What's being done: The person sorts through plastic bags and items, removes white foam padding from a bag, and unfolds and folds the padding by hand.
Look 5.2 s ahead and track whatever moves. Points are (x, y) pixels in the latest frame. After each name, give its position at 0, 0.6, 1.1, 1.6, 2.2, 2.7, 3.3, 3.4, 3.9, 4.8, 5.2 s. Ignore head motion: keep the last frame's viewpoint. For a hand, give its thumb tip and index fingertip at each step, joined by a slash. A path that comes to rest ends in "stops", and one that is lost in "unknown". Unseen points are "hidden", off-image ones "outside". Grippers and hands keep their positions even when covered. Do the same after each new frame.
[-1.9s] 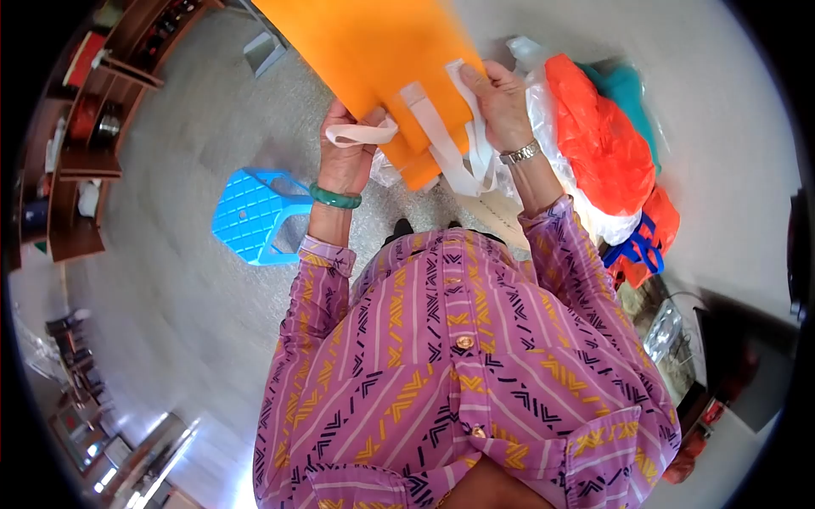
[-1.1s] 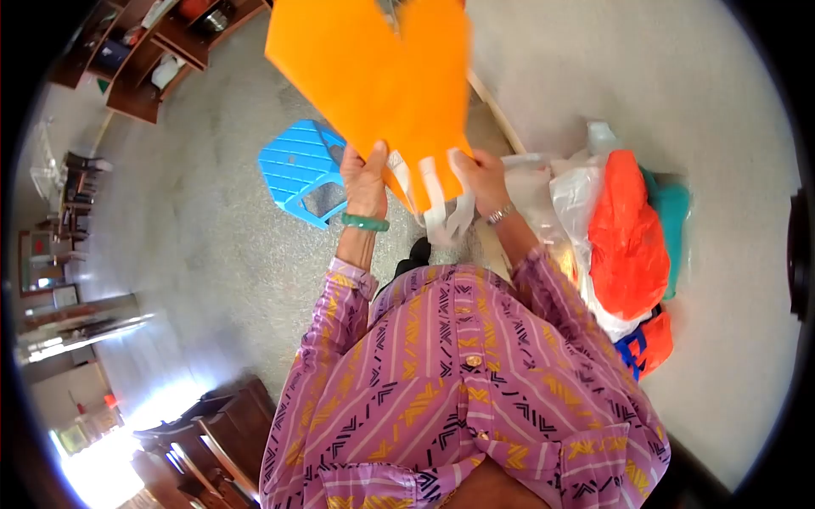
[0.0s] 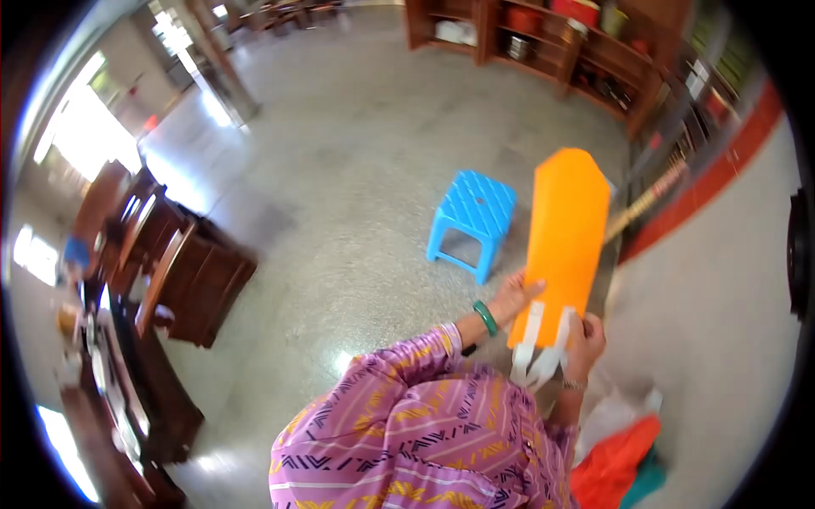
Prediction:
orange tote bag with white handles: (564, 244) (501, 246) (505, 258) (528, 254) (511, 255) (533, 256) (551, 268) (559, 271) (580, 270) (552, 255) (534, 247)
green mesh bag: (649, 477) (649, 477) (649, 477) (649, 477) (649, 477) (654, 463) outside outside outside outside (637, 490)
left hand: (544, 283)/(549, 269) (483, 239)/(487, 226) (468, 212)/(458, 199) (527, 292)/(530, 283) (512, 261)/(512, 262) (529, 267)/(528, 267) (547, 279)/(547, 282) (553, 280)/(554, 284) (573, 278)/(572, 287) (548, 268)/(548, 273) (528, 266)/(532, 267)
right hand: (574, 316)/(576, 315) (535, 315)/(533, 304) (544, 328)/(543, 315) (546, 312)/(542, 307) (659, 430)/(660, 432) (634, 468)/(646, 475) outside outside outside outside (664, 499)/(664, 498)

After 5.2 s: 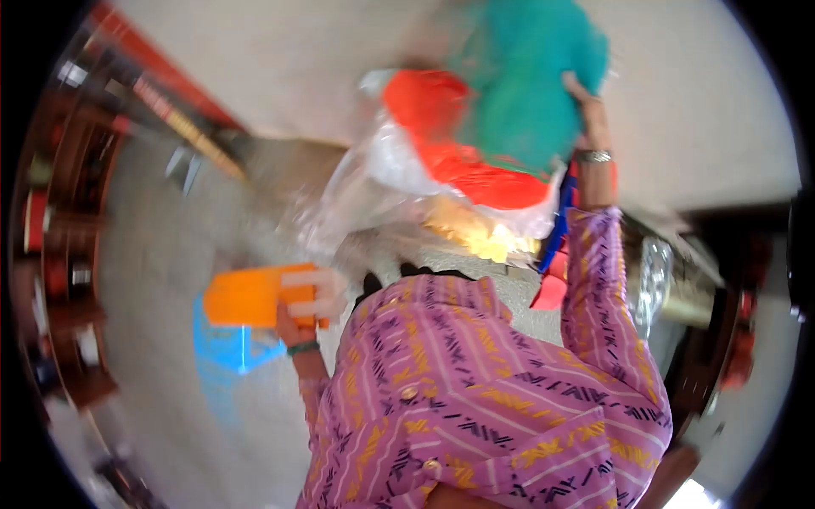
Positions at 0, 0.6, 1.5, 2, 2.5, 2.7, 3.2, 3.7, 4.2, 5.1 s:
orange tote bag with white handles: (259, 296) (275, 377) (254, 373) (272, 282) (317, 251) (317, 257) (308, 235) (273, 323) (270, 371) (288, 332)
green mesh bag: (528, 83) (348, 128) (220, 159) (280, 182) stops
small clear plastic bag: (568, 92) (568, 92) (568, 92) (568, 92) (568, 92) (630, 92) (636, 91) (408, 95) (267, 141) (262, 179)
red plastic bag: (446, 140) (446, 140) (446, 140) (446, 140) (446, 140) (446, 140) (446, 140) (446, 140) (446, 140) (494, 89)
left hand: (279, 301)/(279, 290) (293, 366)/(288, 362) (261, 365)/(258, 362) (286, 285)/(297, 273) (335, 253)/(336, 245) (335, 257)/(336, 250) (332, 237)/(341, 228) (295, 317)/(290, 313) (283, 367)/(285, 353) (307, 331)/(308, 318)
right hand: (564, 75)/(557, 67) (342, 139)/(328, 143) (264, 215)/(267, 221) (586, 122)/(584, 125) (616, 117)/(638, 122) (617, 112)/(624, 117) (646, 103)/(646, 114) (466, 45)/(465, 50) (326, 102)/(330, 88) (529, 78)/(527, 80)

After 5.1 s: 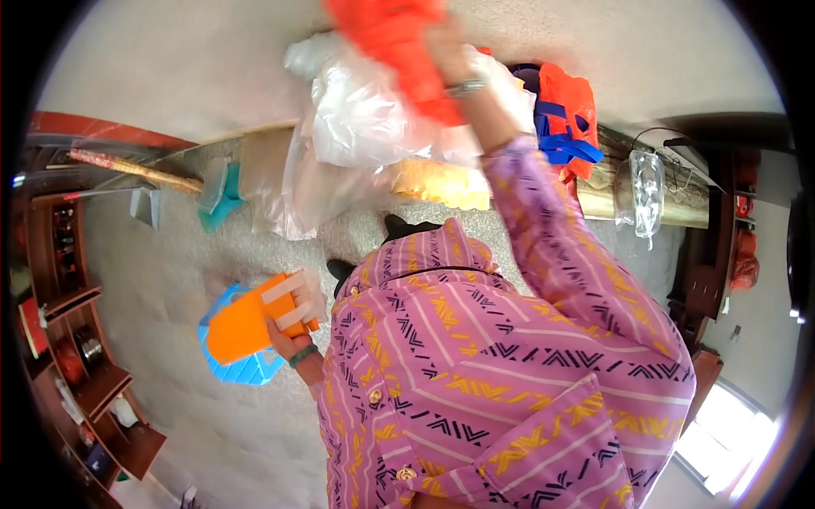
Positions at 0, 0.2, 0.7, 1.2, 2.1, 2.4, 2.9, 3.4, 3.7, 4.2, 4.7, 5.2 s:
orange tote bag with white handles: (252, 321) (255, 331) (251, 324) (251, 318) (245, 311) (251, 308) (271, 333) (264, 344) (275, 338) (219, 334) stops
red plastic bag: (395, 45) (229, 98) (261, 197) stops
white translucent plastic bag: (388, 112) (388, 112) (410, 103) (475, 57) (423, 110) (413, 107) (422, 104) (409, 121) (419, 104) (619, 76) (624, 169) (593, 156)
left hand: (265, 316)/(267, 303) (267, 326)/(272, 312) (261, 319)/(263, 306) (263, 314)/(263, 303) (259, 309)/(257, 299) (267, 310)/(265, 300) (264, 344)/(258, 344) (264, 333)/(265, 327) (275, 322)/(278, 321) (301, 220)/(301, 219) (279, 211)/(276, 208) (272, 205)/(269, 201)
right hand: (411, 33)/(412, 35) (227, 103)/(250, 67) (422, 154)/(414, 106) (470, 26)/(473, 11) (462, 69)/(479, 58) (468, 98)/(472, 84) (470, 76)/(473, 59) (477, 76)/(470, 72) (485, 66)/(487, 56) (671, 88)/(680, 83) (635, 178)/(651, 180) (591, 210)/(602, 198)

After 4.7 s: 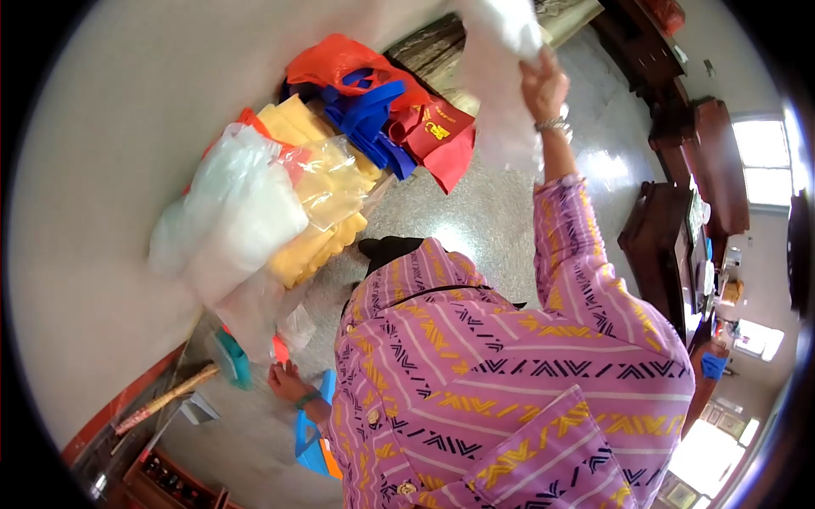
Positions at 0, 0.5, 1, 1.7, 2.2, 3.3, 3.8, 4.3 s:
white translucent plastic bag: (503, 64) (460, 85) (387, 77) (264, 209) stops
pale plastic bag with green print: (204, 197) (204, 197) (204, 197) (204, 197) (169, 251) (187, 355) (180, 369) (225, 422)
left hand: (273, 365)/(269, 363) (266, 362)/(261, 359) (257, 383)/(253, 381) (216, 341)/(222, 334) (218, 339)/(224, 334) (185, 389)/(183, 362) (188, 398)/(185, 385) (250, 436)/(241, 418)
right hand: (522, 59)/(537, 46) (511, 127)/(511, 106) (402, 88)/(404, 74) (191, 276)/(161, 256) (168, 246)/(169, 238) (182, 353)/(181, 341) (158, 324)/(155, 318) (214, 414)/(223, 410)

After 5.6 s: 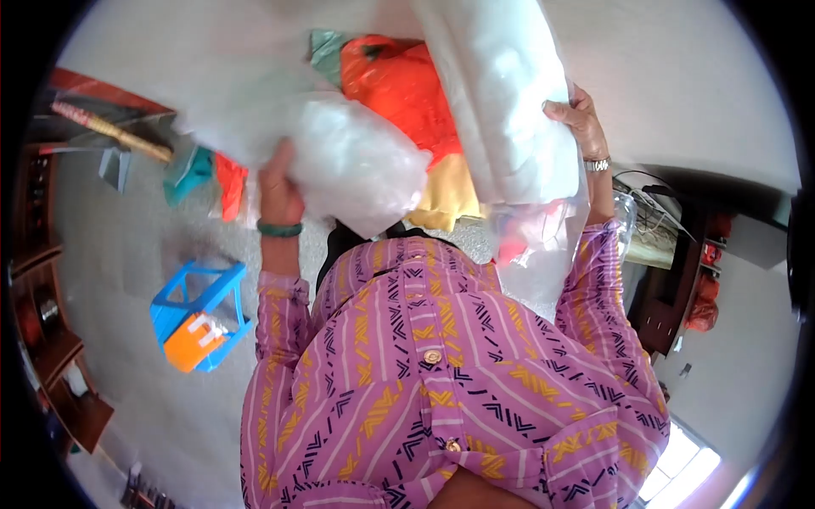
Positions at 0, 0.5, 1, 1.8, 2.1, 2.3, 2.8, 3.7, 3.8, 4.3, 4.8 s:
pale plastic bag with green print: (325, 153) (396, 162) stops
white foam padding in clear bag: (503, 102) (447, 92) (208, 160) (187, 309) (204, 317) (202, 331) (191, 325) (191, 344) (185, 342) (201, 345) (195, 358)
left hand: (288, 147)/(288, 131) (328, 111)/(336, 85) (189, 191)/(182, 165) (227, 314)/(200, 302) (241, 322)/(210, 312) (241, 331)/(208, 321) (236, 340)/(204, 333) (232, 366)/(204, 357) (217, 378)/(191, 362) (205, 398)/(185, 360) (205, 400)/(188, 367)
right hand: (544, 106)/(536, 81) (519, 118)/(502, 79) (281, 121)/(263, 74) (193, 185)/(173, 171) (197, 208)/(180, 191) (194, 221)/(173, 211) (215, 228)/(196, 242) (206, 152)/(201, 141) (241, 239)/(213, 218) (280, 262)/(245, 244) (223, 262)/(189, 246)

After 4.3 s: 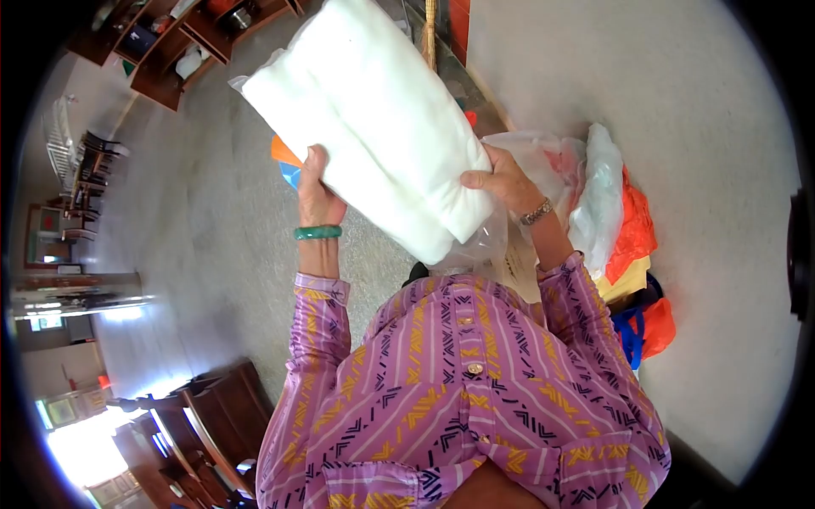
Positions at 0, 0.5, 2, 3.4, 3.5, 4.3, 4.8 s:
white foam padding in clear bag: (372, 131) (351, 132) (358, 140) (351, 156) (348, 157) (337, 152) (336, 147)
right hand: (460, 180)/(451, 151) (449, 131)/(443, 102) (465, 93)/(449, 80) (437, 174)/(439, 164) (419, 200)/(421, 180) (429, 163)/(427, 153) (445, 159)/(434, 127)

